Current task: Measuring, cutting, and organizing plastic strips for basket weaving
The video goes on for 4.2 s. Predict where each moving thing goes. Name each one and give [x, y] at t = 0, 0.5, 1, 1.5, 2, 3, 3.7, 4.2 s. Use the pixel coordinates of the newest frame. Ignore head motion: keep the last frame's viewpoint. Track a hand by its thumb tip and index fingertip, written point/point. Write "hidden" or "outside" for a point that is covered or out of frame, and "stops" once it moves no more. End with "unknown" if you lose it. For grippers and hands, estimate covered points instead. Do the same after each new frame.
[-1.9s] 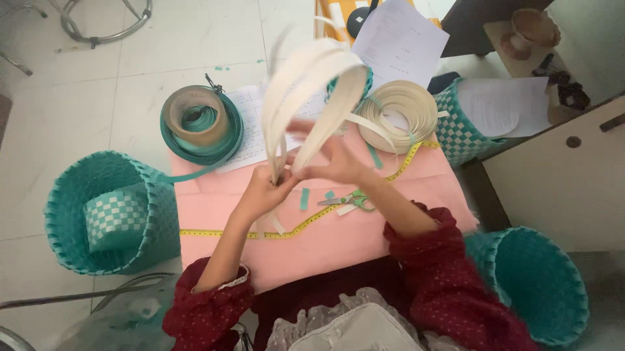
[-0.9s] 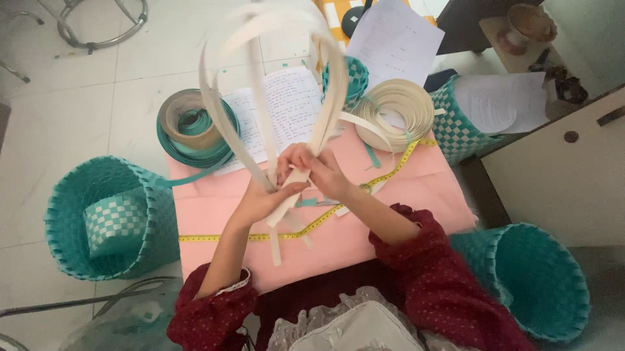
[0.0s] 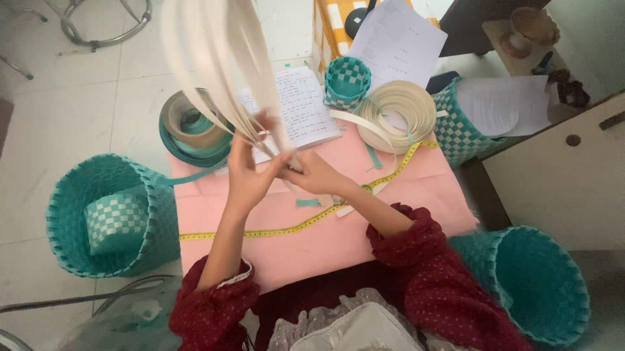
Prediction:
bundle of cream plastic strips: [227, 54] [193, 37] [236, 78] [270, 41] [292, 29] [256, 85] [265, 81] [185, 100]
left hand: [291, 151]/[261, 116] [278, 167]/[276, 159] [261, 186]/[254, 190] [268, 178]/[267, 178] [279, 165]/[279, 171] [285, 181]/[295, 177] [291, 189]/[288, 173] [285, 193]/[288, 182]
right hand: [276, 173]/[282, 176] [269, 170]/[273, 175] [322, 134]/[321, 149] [316, 138]/[314, 159] [300, 144]/[299, 147] [272, 184]/[271, 167] [272, 183]/[278, 174] [276, 184]/[270, 169]

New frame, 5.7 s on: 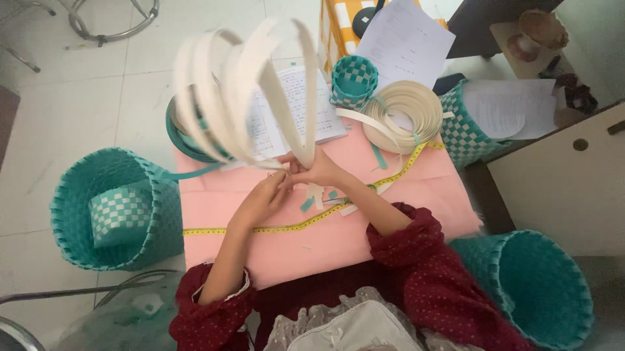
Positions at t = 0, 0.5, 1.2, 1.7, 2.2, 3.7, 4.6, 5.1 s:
bundle of cream plastic strips: [234, 73] [287, 78] [285, 83] [292, 78] [283, 87] [147, 75] [144, 103] [111, 50]
left hand: [288, 189]/[288, 186] [286, 184]/[289, 168] [297, 181]/[300, 165] [296, 182]/[298, 161] [294, 183]/[297, 173] [285, 158]/[276, 130] [287, 136]/[283, 131] [283, 137]/[284, 129]
right hand: [285, 183]/[278, 162] [277, 175]/[280, 164] [284, 175]/[294, 174] [284, 174]/[289, 167] [286, 180]/[293, 175] [302, 147]/[305, 144] [294, 161]/[282, 152] [283, 150]/[271, 140]

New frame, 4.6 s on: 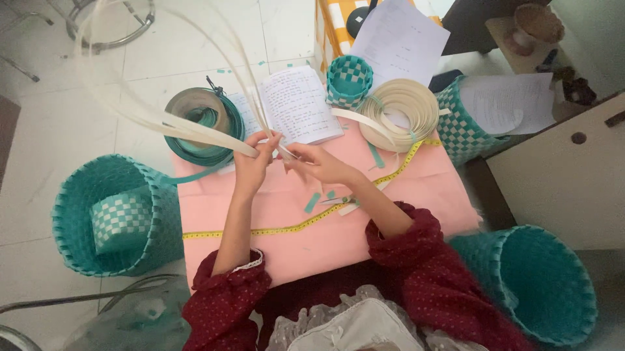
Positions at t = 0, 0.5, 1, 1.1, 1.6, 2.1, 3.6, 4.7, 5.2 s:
bundle of cream plastic strips: [137, 109] [101, 58] [166, 42] [160, 43] [129, 43] [73, 138] [101, 53] [124, 72] [278, 137]
left hand: [281, 138]/[278, 132] [276, 138]/[278, 130] [282, 145]/[280, 136] [286, 141]/[283, 132] [281, 139]/[279, 133] [264, 135]/[265, 137] [276, 139]/[282, 137] [285, 142]/[280, 147] [279, 138]/[277, 142]
right hand: [288, 162]/[276, 154] [277, 152]/[265, 142] [286, 151]/[280, 153] [284, 153]/[280, 155] [286, 159]/[281, 157] [288, 157]/[284, 167] [284, 171]/[278, 158] [280, 168]/[275, 157] [288, 151]/[284, 142]

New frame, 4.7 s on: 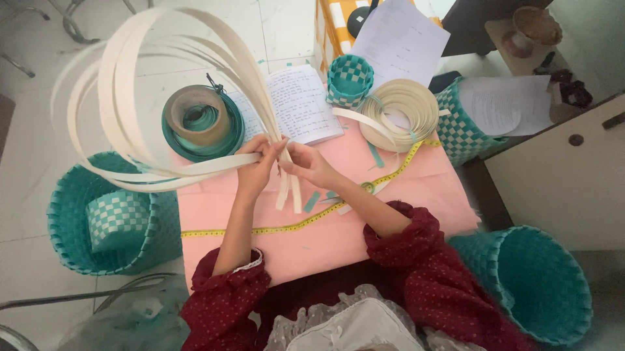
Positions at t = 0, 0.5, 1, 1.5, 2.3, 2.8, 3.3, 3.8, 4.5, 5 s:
bundle of cream plastic strips: [122, 68] [277, 137] [163, 37] [178, 43] [223, 39] [184, 36] [164, 52] [136, 48] [163, 44] [129, 59]
left hand: [284, 142]/[280, 146] [278, 137]/[276, 141] [286, 140]/[284, 149] [293, 143]/[291, 149] [301, 148]/[297, 148] [292, 144]/[280, 126] [300, 153]/[292, 125] [275, 135]/[278, 119] [297, 146]/[284, 133] [277, 136]/[280, 135]
right hand: [280, 167]/[275, 156] [287, 151]/[283, 141] [302, 141]/[292, 129] [311, 128]/[301, 133] [311, 122]/[306, 124] [310, 126]/[303, 124] [301, 134]/[296, 141] [292, 143]/[291, 154] [291, 154]/[288, 155] [284, 158]/[278, 137]

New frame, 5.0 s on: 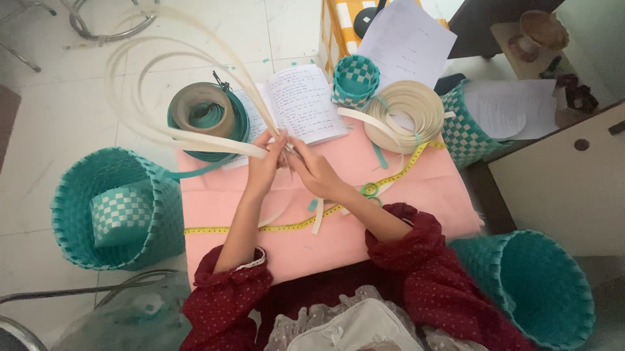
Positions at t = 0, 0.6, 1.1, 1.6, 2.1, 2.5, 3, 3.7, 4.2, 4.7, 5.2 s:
bundle of cream plastic strips: [142, 54] [97, 89] [106, 22] [57, 151] [43, 109] [66, 66] [89, 100] [114, 136] [95, 139] [198, 53] [178, 48]
left hand: [284, 134]/[287, 133] [261, 128]/[264, 127] [282, 138]/[276, 132] [223, 122]/[226, 124] [249, 122]/[249, 127] [264, 127]/[265, 130] [261, 127]/[263, 131] [266, 131]/[269, 135] [278, 132]/[280, 134] [294, 142]/[292, 143] [294, 141]/[292, 141]
right hand: [291, 156]/[286, 135] [277, 173]/[270, 164] [282, 163]/[276, 160] [282, 170]/[274, 159] [296, 152]/[289, 153] [299, 148]/[288, 143] [292, 162]/[292, 153] [289, 187]/[295, 159] [296, 155]/[300, 142] [289, 163]/[286, 145] [288, 165]/[285, 153]

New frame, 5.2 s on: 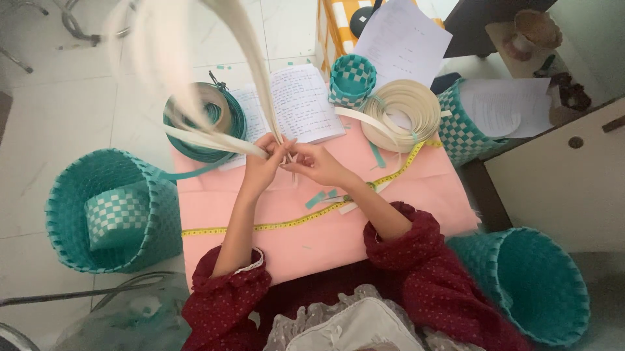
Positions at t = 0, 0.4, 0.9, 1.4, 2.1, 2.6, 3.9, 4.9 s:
bundle of cream plastic strips: [171, 49] [126, 69] [173, 55] [187, 56] [200, 52] [156, 39] [183, 15] [257, 68]
left hand: [290, 142]/[288, 141] [296, 146]/[296, 142] [296, 147]/[287, 157] [299, 149]/[289, 157] [292, 148]/[283, 156] [296, 144]/[294, 147] [295, 152]/[295, 147] [177, 128]/[193, 121]
right hand: [284, 166]/[281, 153] [290, 163]/[288, 153] [285, 170]/[284, 156] [289, 171]/[285, 156] [286, 169]/[285, 156] [290, 166]/[291, 158] [288, 120]/[280, 117] [386, 80]/[374, 81]

